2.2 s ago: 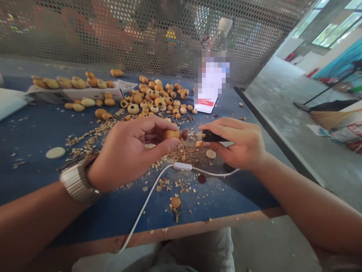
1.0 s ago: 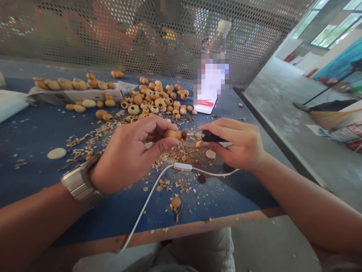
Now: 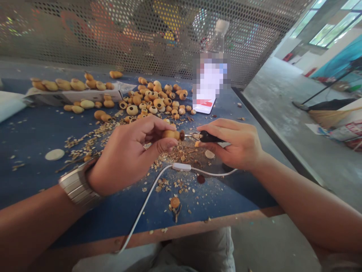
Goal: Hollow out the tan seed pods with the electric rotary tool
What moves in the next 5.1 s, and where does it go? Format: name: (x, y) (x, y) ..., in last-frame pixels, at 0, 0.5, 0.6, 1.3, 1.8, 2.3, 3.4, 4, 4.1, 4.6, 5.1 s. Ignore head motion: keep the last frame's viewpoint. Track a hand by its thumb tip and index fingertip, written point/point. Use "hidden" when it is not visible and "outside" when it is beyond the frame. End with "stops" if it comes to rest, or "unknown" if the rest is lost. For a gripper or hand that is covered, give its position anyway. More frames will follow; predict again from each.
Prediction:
tan seed pod: (171, 135) (171, 135) (172, 135) (172, 135) (172, 136) (172, 136) (171, 136) (171, 136) (171, 136) (164, 125) (164, 139)
brown round grinding bit: (182, 135) (182, 135) (182, 136) (181, 138) (180, 139) (180, 139) (179, 140) (179, 139) (179, 140) (179, 137) (189, 121)
left hand: (177, 141)/(173, 135) (177, 140)/(172, 134) (177, 140)/(172, 133) (177, 139)/(172, 133) (177, 138)/(172, 134) (177, 139)/(172, 134) (177, 139)/(173, 135) (176, 139)/(172, 136) (177, 140)/(173, 135) (166, 128)/(168, 123) (164, 137)/(172, 143)
right hand: (200, 146)/(197, 133) (200, 146)/(197, 132) (200, 146)/(197, 133) (200, 148)/(195, 135) (200, 148)/(195, 135) (199, 149)/(196, 135) (198, 149)/(195, 135) (198, 149)/(195, 135) (198, 149)/(195, 136) (199, 147)/(196, 134) (201, 138)/(200, 127)

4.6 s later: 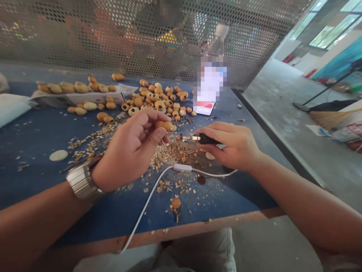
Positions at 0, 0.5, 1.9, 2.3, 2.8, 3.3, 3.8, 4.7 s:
black electric rotary tool: (210, 139) (217, 134) (214, 136) (214, 139) (210, 152) (202, 158) (202, 155) (198, 168)
tan seed pod: (165, 126) (165, 140) (166, 147) (166, 146) (164, 144) hidden hidden hidden
brown round grinding bit: (180, 138) (190, 122) (190, 128) (188, 130) (183, 149) (180, 153) (177, 158) hidden
left hand: (168, 129)/(169, 124) (165, 138)/(173, 144) (173, 148)/(172, 156) (174, 151)/(173, 153) (184, 157)/(179, 146) (181, 159)/(177, 165) (182, 160)/(178, 163) (183, 167)/(178, 175)
right hand: (199, 148)/(197, 135) (201, 140)/(200, 129) (198, 140)/(197, 133) (198, 145)/(195, 136) (198, 155)/(194, 153) (190, 162)/(190, 160) (194, 161)/(189, 156) (190, 171)/(187, 169)

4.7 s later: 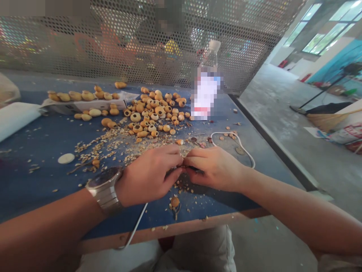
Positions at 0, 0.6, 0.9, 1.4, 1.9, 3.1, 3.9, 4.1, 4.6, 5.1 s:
black electric rotary tool: (195, 169) (198, 159) (196, 161) (192, 166) (192, 165) (194, 163) (212, 134) (213, 131) (210, 138) (208, 137)
left hand: (181, 167)/(177, 175) (176, 145)/(175, 146) (182, 157)/(180, 162) (177, 162)/(173, 172) (176, 160)/(173, 171) (181, 160)/(176, 168) (170, 144)/(164, 151) (170, 147)/(167, 148) (170, 140)/(165, 142) (167, 135)/(160, 134)
right hand: (188, 171)/(185, 170) (190, 159)/(188, 158) (188, 159)/(190, 159) (184, 166)/(186, 164) (185, 164)/(187, 164) (187, 160)/(190, 161) (204, 135)/(204, 135) (205, 134)/(206, 134) (202, 140)/(203, 143) (198, 138)/(200, 141)

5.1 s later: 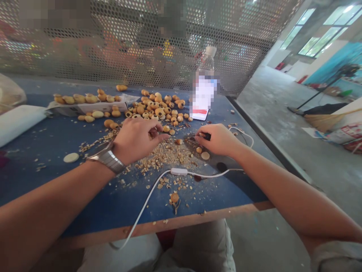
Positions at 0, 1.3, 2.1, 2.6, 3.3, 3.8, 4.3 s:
black electric rotary tool: (206, 136) (194, 142) (194, 146) (193, 151) (192, 150) (188, 149) (188, 159)
left hand: (166, 134)/(160, 134) (165, 135)/(165, 135) (171, 143)/(172, 141) (173, 147)/(175, 150) (171, 147)/(171, 150) (174, 146)/(170, 154) (175, 155)/(172, 162)
right hand: (196, 138)/(198, 141) (179, 143)/(176, 140) (183, 146)/(181, 146) (183, 150)/(182, 150) (185, 153)/(187, 151) (178, 154)/(179, 146) (181, 158)/(182, 156)

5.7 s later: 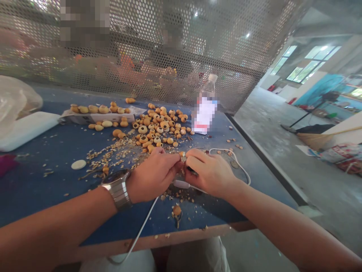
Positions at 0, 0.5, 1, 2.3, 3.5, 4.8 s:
black electric rotary tool: (192, 171) (193, 171) (192, 171) (189, 170) (192, 163) (197, 170)
right hand: (185, 168)/(188, 169) (187, 169)/(189, 170) (188, 169)/(190, 170) (185, 170)/(187, 171) (184, 169)/(184, 157) (190, 170)/(188, 169)

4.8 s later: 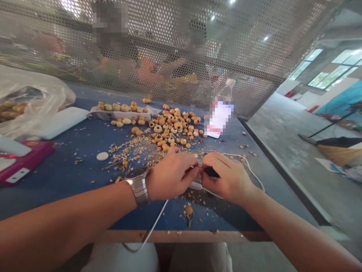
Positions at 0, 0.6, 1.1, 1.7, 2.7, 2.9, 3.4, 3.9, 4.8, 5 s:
black electric rotary tool: (212, 172) (213, 139) (239, 168) (208, 193) (214, 193) (215, 192) (211, 194) (210, 194) (232, 166) (239, 159)
tan seed pod: (165, 147) (165, 147) (165, 147) hidden (170, 147) (179, 141) (180, 128) (177, 129) (182, 138) (186, 141)
left hand: (199, 168)/(192, 177) (185, 139)/(184, 155) (202, 163)/(197, 170) (172, 146)/(175, 149) (168, 149)/(170, 149) (177, 144)/(178, 140) (185, 136)/(177, 129) (182, 132)/(174, 129) (187, 144)/(183, 136) (189, 148)/(188, 140)
right hand: (204, 171)/(202, 170) (216, 158)/(219, 147) (216, 168)/(205, 161) (194, 190)/(188, 183) (202, 194)/(194, 187) (202, 193)/(194, 187) (199, 195)/(190, 187) (198, 190)/(189, 187) (215, 166)/(202, 160) (228, 151)/(209, 159)

